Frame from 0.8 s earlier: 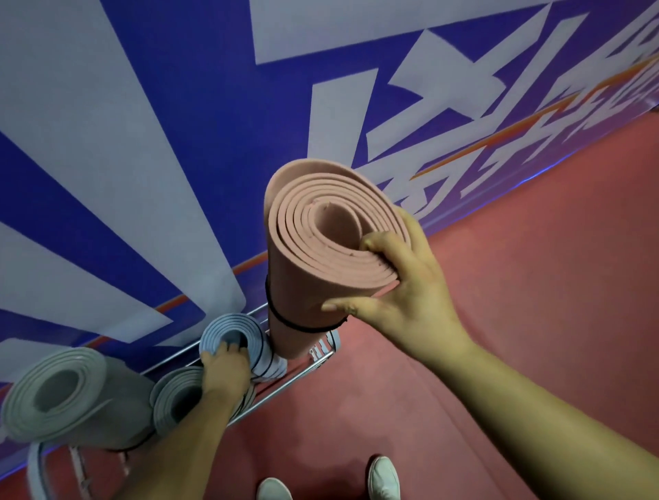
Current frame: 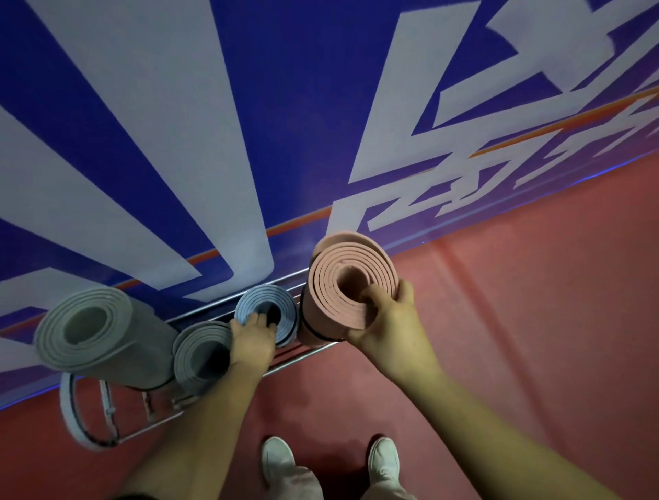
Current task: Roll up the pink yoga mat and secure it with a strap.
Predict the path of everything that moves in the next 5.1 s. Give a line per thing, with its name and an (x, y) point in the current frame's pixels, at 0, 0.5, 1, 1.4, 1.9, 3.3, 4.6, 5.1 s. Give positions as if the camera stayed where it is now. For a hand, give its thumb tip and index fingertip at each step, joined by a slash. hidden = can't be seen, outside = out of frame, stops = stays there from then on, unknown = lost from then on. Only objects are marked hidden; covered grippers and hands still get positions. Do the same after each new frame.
pink rolled yoga mat: (346, 289) (323, 276) (321, 293) stops
blue rolled yoga mat: (267, 313) (261, 308) (265, 313) (266, 314) (249, 309) (249, 309) (262, 300) (268, 303)
gray-green rolled yoga mat: (108, 338) (108, 338) (108, 338) (108, 338) (110, 334) (118, 383) (143, 353) (136, 343)
gray-green rolled yoga mat with wide core: (204, 358) (204, 358) (204, 358) (204, 358) (204, 351) (215, 340) (201, 332) (201, 332)
left hand: (263, 340)/(267, 328) (270, 340)/(265, 325) (260, 350)/(267, 335) (266, 349)/(273, 327) (124, 371)/(79, 333) (136, 418)/(114, 409) (203, 365)/(191, 331) (199, 355)/(187, 322)
right hand: (348, 332)/(358, 300) (316, 312)/(327, 288) (323, 322)/(324, 301) (327, 315)/(323, 295) (201, 378)/(195, 341) (238, 353)/(241, 351) (239, 362)/(249, 307) (270, 336)/(264, 315)

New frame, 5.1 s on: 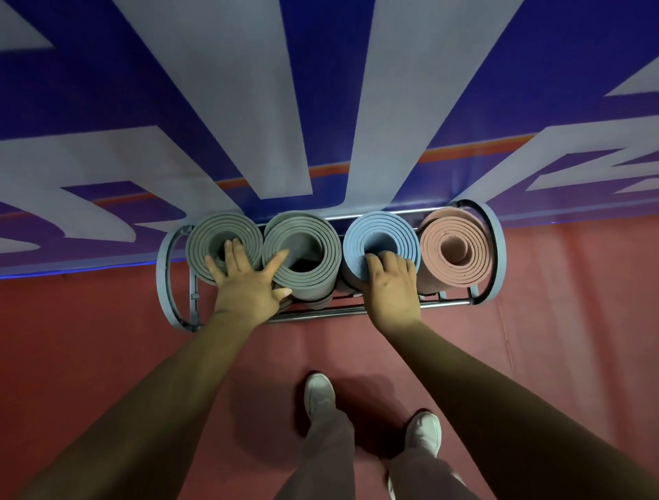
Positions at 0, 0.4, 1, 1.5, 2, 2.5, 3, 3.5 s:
gray-green rolled yoga mat with wide core: (303, 258) (302, 259) (303, 264) (304, 277) (304, 277) (301, 274) (305, 262) (306, 251)
left hand: (289, 284)/(282, 243) (318, 297)/(287, 252) (308, 294)/(282, 246) (300, 309)/(273, 282) (302, 371)/(288, 373) (286, 285)/(277, 290) (285, 284)/(286, 282) (288, 266)/(286, 273)
right hand: (373, 287)/(371, 261) (406, 284)/(447, 256) (419, 278)/(454, 250) (438, 301)/(473, 272) (452, 362)/(476, 343) (338, 291)/(345, 312) (322, 279)/(325, 302) (308, 274)/(315, 285)

